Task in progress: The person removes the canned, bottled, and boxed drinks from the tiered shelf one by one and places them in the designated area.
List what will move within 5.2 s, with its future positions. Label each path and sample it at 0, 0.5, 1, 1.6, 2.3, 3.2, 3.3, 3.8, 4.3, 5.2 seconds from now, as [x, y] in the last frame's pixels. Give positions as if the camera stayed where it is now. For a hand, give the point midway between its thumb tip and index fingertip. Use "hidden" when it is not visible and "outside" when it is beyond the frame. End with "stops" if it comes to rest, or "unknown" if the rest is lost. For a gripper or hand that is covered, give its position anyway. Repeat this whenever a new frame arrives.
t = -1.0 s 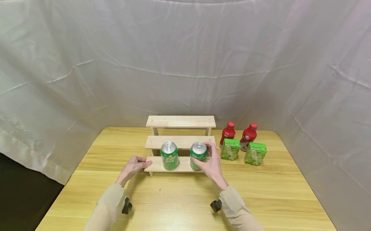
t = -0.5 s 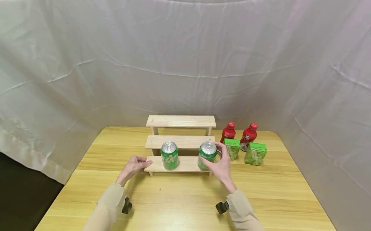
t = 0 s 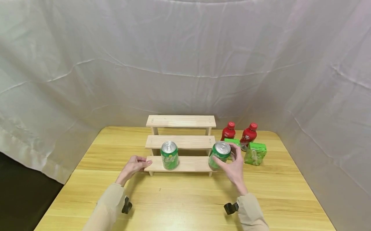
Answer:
green soda can: [219, 155] [235, 157] [250, 161] [257, 164] stops
right hand: [222, 151] [238, 152] [254, 157] [260, 160] [262, 161] [262, 155] [261, 153] [252, 135] [218, 131] [176, 147]

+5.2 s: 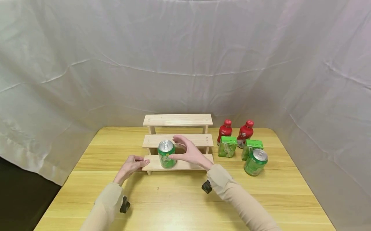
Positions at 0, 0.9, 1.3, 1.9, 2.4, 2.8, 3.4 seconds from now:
green soda can: [167, 155] [167, 154] [168, 155] [176, 154] [190, 153] [205, 152] [223, 153]
right hand: [173, 146] [166, 148] [166, 149] [175, 149] [190, 148] [205, 145] [225, 146]

